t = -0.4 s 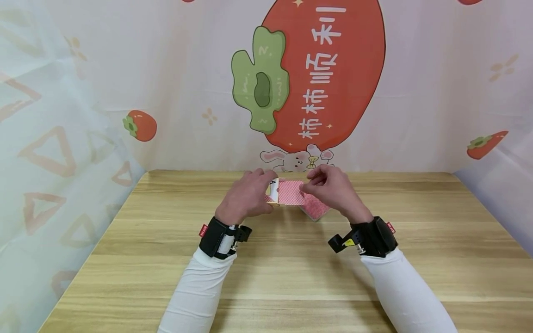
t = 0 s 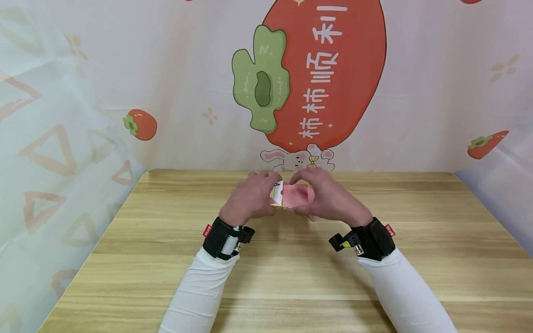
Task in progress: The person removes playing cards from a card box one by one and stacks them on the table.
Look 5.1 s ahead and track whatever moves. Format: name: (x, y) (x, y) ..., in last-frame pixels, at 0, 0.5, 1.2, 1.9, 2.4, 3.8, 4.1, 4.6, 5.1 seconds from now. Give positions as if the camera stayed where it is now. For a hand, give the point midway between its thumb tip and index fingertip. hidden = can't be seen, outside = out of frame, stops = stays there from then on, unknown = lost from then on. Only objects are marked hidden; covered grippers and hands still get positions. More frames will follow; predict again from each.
red-backed playing card: (296, 195) (297, 198) (298, 197) (307, 191) (311, 184) (305, 196) stops
right hand: (289, 199) (287, 203) (291, 203) (304, 195) (307, 189) (300, 198) stops

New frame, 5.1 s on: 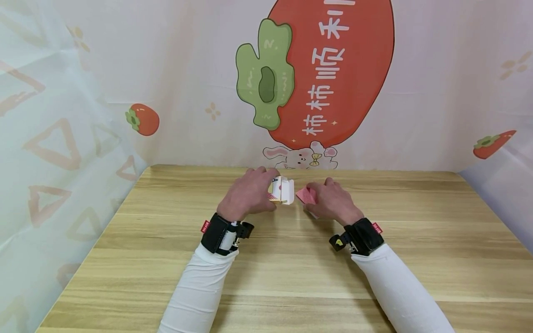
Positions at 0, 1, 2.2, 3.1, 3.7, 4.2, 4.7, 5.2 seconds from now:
red-backed playing card: (306, 195) (307, 196) (307, 197) (307, 196) (308, 196) (314, 204) stops
right hand: (304, 198) (304, 199) (304, 200) (304, 200) (304, 195) (304, 191) (301, 187) (290, 184)

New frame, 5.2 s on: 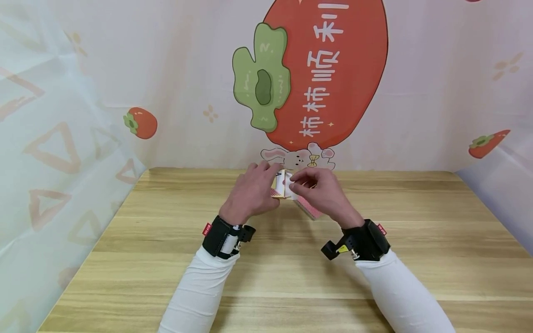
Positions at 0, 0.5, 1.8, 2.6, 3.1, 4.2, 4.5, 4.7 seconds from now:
red-backed playing card: hidden hidden (289, 185) (288, 184) (293, 189) (296, 194) (298, 194) (303, 192)
left hand: (276, 186) (279, 183) (274, 185) (266, 188) (271, 192) (274, 196) (272, 195) (268, 193)
right hand: (287, 185) (285, 186) (291, 185) (296, 182) (287, 197) (290, 203) (295, 202) (300, 200)

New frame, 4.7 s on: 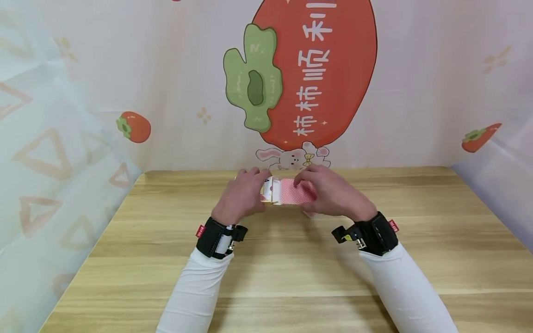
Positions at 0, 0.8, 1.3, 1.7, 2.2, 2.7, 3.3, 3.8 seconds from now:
red-backed playing card: (297, 191) (309, 184) (305, 187) (303, 190) (303, 193) stops
right hand: (294, 199) (304, 190) (301, 191) (299, 194) (298, 197) stops

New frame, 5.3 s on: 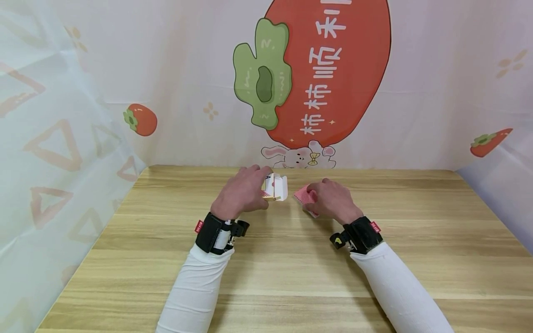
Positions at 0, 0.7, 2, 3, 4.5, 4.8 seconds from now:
red-backed playing card: (305, 195) (305, 195) (308, 196) (314, 202) stops
left hand: (264, 190) (264, 191) (265, 192) (270, 190) (277, 194) (275, 193)
right hand: (303, 202) (304, 202) (303, 197) (282, 188) stops

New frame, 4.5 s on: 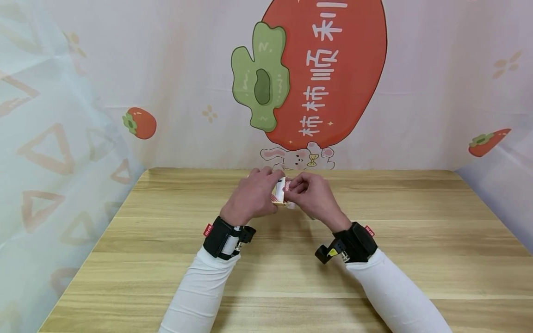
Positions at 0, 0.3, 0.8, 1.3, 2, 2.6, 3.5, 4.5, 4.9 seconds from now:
white playing card box: (278, 191) (277, 189) (272, 186) (268, 185) (270, 187) (272, 191) stops
red-backed playing card: (287, 188) (287, 187) (286, 187) (287, 186) (288, 189) (292, 194) (294, 195) (307, 186) (315, 182)
left hand: (275, 195) (274, 194) (270, 190) (265, 189) (266, 192) (270, 197) (270, 197) stops
right hand: (284, 193) (284, 192) (287, 186) (293, 184) (287, 189) (283, 199) (286, 201) (303, 189) (313, 184)

